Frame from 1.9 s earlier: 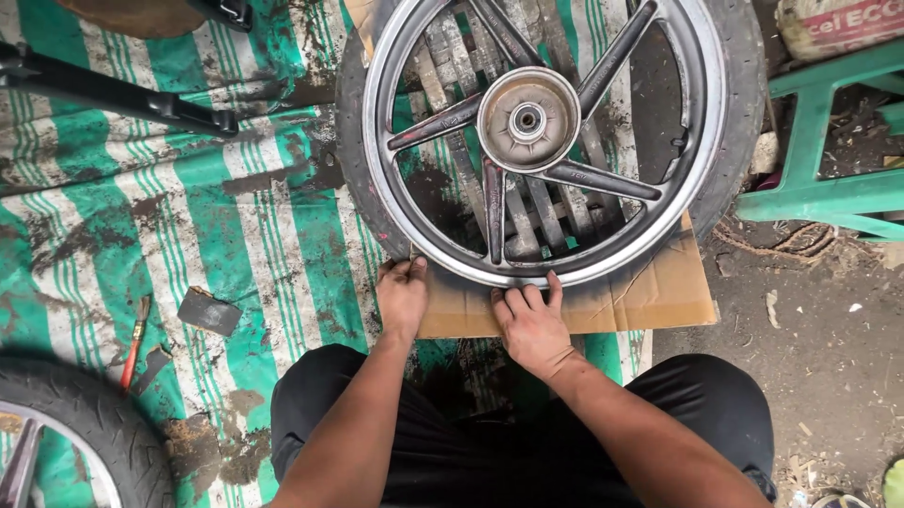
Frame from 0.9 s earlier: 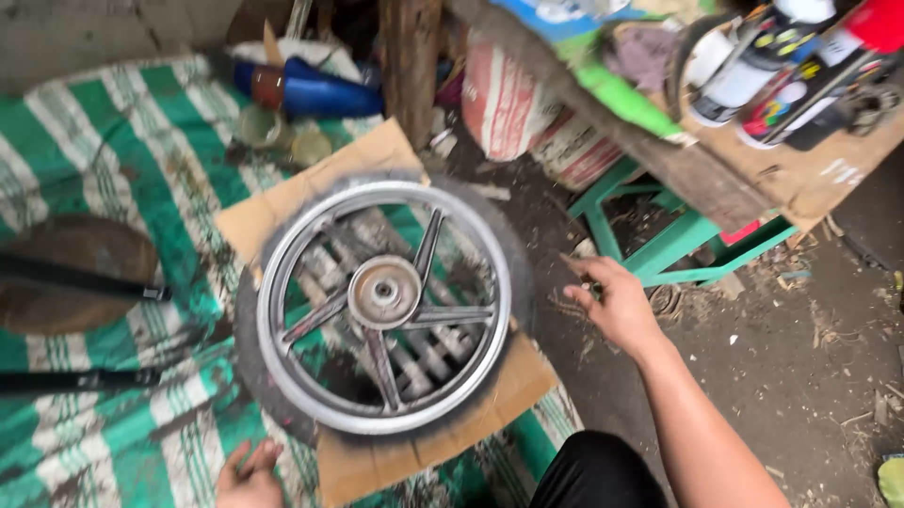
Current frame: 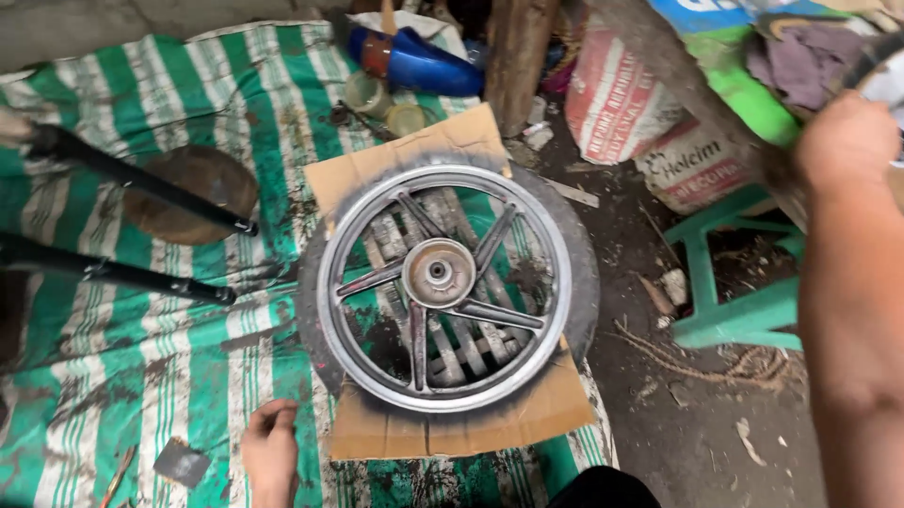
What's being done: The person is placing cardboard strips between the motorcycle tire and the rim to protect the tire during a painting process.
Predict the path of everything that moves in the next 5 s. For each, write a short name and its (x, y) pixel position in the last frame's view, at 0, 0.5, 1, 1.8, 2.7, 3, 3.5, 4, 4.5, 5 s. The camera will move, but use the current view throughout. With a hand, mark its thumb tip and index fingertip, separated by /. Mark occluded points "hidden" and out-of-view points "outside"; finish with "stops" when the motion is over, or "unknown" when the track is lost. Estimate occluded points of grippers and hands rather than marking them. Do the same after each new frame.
five-spoke motorcycle wheel with tire: (441, 275) (459, 279) (450, 275) (449, 276) (433, 273) stops
curved cardboard strip: hidden hidden hidden (443, 445) (458, 419) (454, 416) (452, 414) (454, 419) (450, 422) (450, 426)
left hand: (285, 413)/(285, 404) (312, 331)/(301, 335) (351, 388)/(343, 393) (400, 417)/(381, 424) (398, 407)/(368, 406) (391, 404)/(367, 402) (389, 399)/(365, 404) (410, 410)/(373, 409) (417, 412)/(365, 407) (423, 413)/(369, 407)

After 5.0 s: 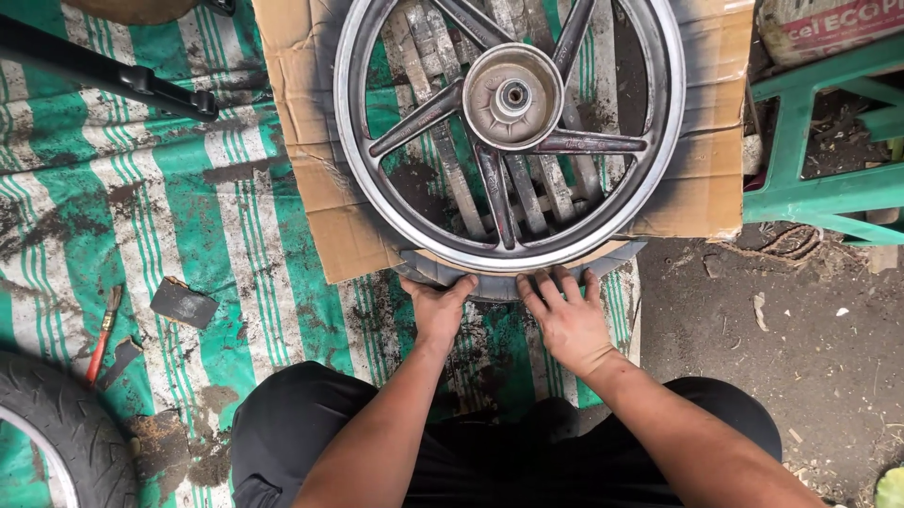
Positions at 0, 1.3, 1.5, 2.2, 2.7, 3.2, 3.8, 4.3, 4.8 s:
left hand: (480, 269)/(410, 260) (475, 268)/(420, 266) (450, 259)/(407, 262) (432, 257)/(409, 259) (427, 256)/(399, 259) (425, 246)/(413, 258) (419, 247)/(397, 253) (418, 251)/(400, 256) (454, 254)/(432, 268)
right hand: (540, 301)/(519, 276) (517, 296)/(494, 271) (519, 296)/(494, 268) (519, 299)/(494, 272) (517, 294)/(493, 271) (514, 290)/(492, 269) (518, 296)/(492, 271) (516, 291)/(492, 273) (517, 307)/(497, 264)

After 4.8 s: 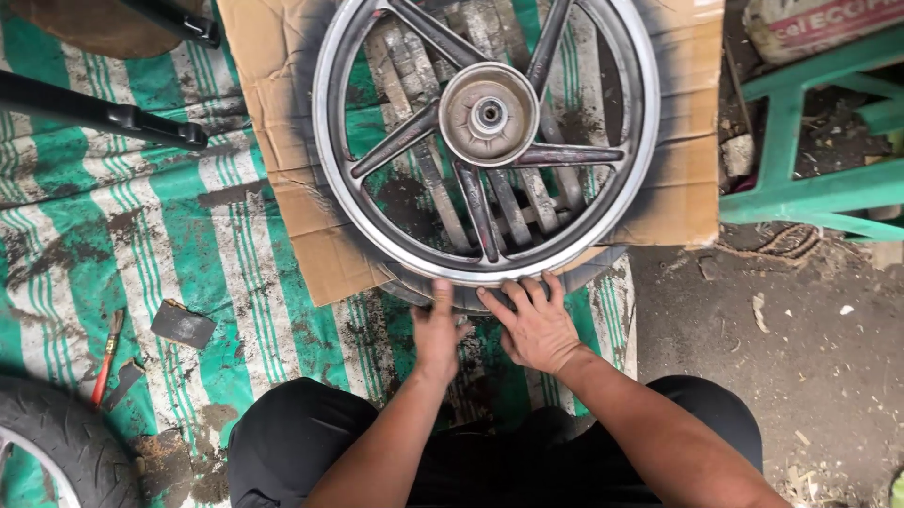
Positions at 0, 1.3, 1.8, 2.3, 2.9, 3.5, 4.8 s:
left hand: (441, 279)/(423, 290) (475, 299)/(437, 305) (496, 290)/(439, 310) (532, 280)/(484, 299) (531, 278)/(479, 307) (530, 279)/(481, 309) (555, 331)/(520, 332)
right hand: (506, 328)/(482, 288) (564, 265)/(577, 267) (568, 258)/(577, 264) (556, 271)/(577, 265) (569, 259)/(582, 264) (583, 247)/(582, 257) (580, 252)/(587, 263)

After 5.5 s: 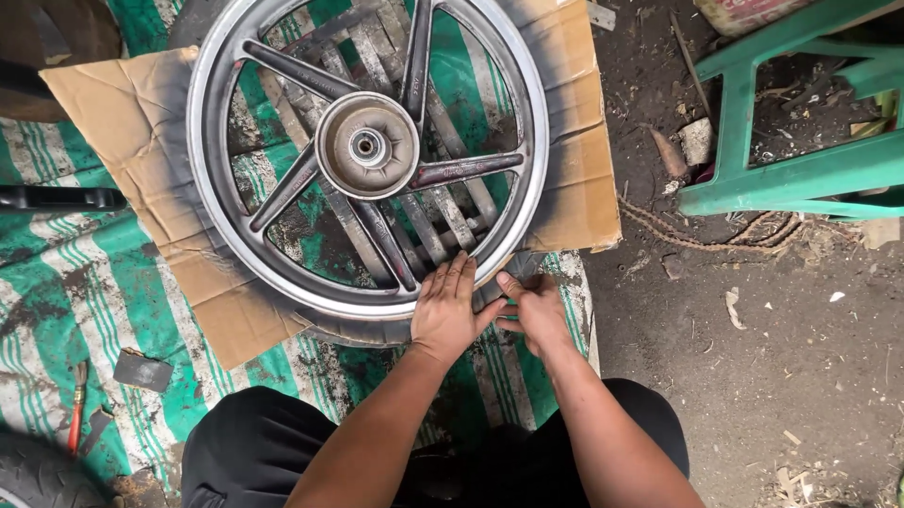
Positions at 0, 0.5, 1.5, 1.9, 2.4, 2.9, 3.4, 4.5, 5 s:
curved cardboard strip: (410, 327) (376, 388) (186, 434) (149, 434) (79, 465) (141, 428) (160, 418) (173, 415) (193, 427)
left hand: (501, 298)/(470, 260) (506, 308)/(472, 258) (324, 304)/(316, 312) (350, 308)/(343, 299) (341, 301)/(334, 296) (348, 308)/(354, 316) (339, 298)/(347, 297) (328, 297)/(334, 295) (343, 294)/(344, 298)
right hand: (501, 269)/(518, 282) (497, 267)/(519, 278) (446, 348)/(447, 306) (442, 337)/(454, 294) (381, 355)/(365, 321) (376, 342)/(361, 320) (387, 338)/(363, 314) (382, 330)/(376, 316) (383, 326)/(389, 313)

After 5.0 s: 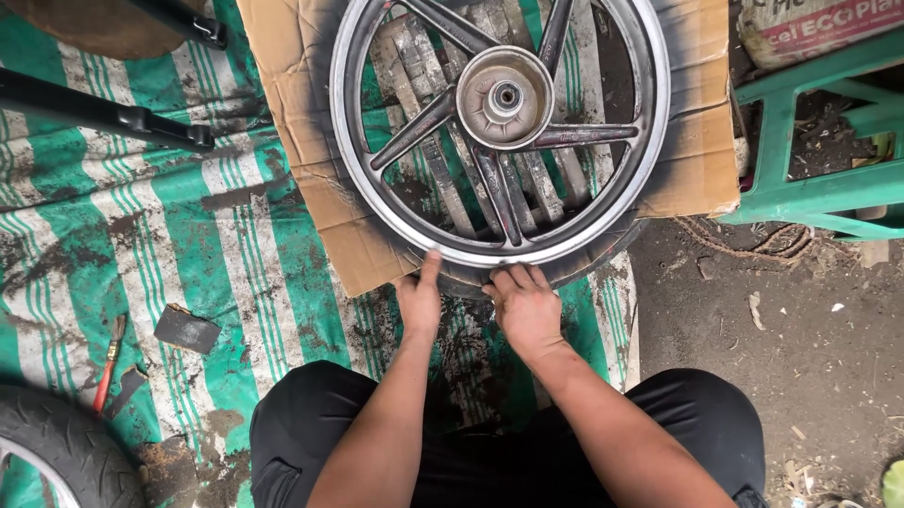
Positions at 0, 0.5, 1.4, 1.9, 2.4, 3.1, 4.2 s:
five-spoke motorcycle wheel with tire: (504, 99) (504, 99) (504, 88) (508, 78) (510, 79) (499, 88) (485, 87)
curved cardboard strip: (525, 277) (551, 269) (639, 291) (649, 274) stops
left hand: (436, 257)/(421, 267) (468, 269)/(417, 271) (466, 251)/(409, 256) (461, 255)/(425, 257) (462, 246)/(399, 245) (395, 227)/(343, 217) (277, 215)/(261, 225)
right hand: (484, 285)/(491, 273) (539, 277)/(549, 266) (632, 203)/(636, 213) (620, 197)/(618, 214) (624, 199)/(658, 194) (709, 185)/(744, 182) (663, 57)/(668, 14)

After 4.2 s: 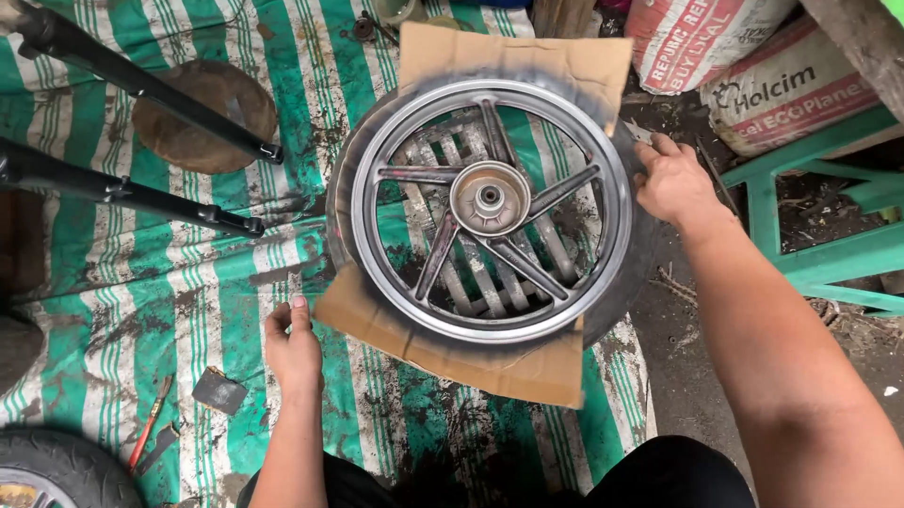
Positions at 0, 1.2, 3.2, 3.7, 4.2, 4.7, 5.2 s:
curved cardboard strip: hidden hidden hidden (482, 354) (481, 345) (469, 341) (470, 343)
left hand: (299, 298)/(287, 306) (311, 289)/(336, 305) (427, 341)/(415, 350) (446, 349)/(415, 336) (412, 342)/(390, 338) (398, 314)/(378, 312) (398, 311)/(373, 311)
right hand: (638, 181)/(639, 149) (625, 308)/(623, 277) unknown

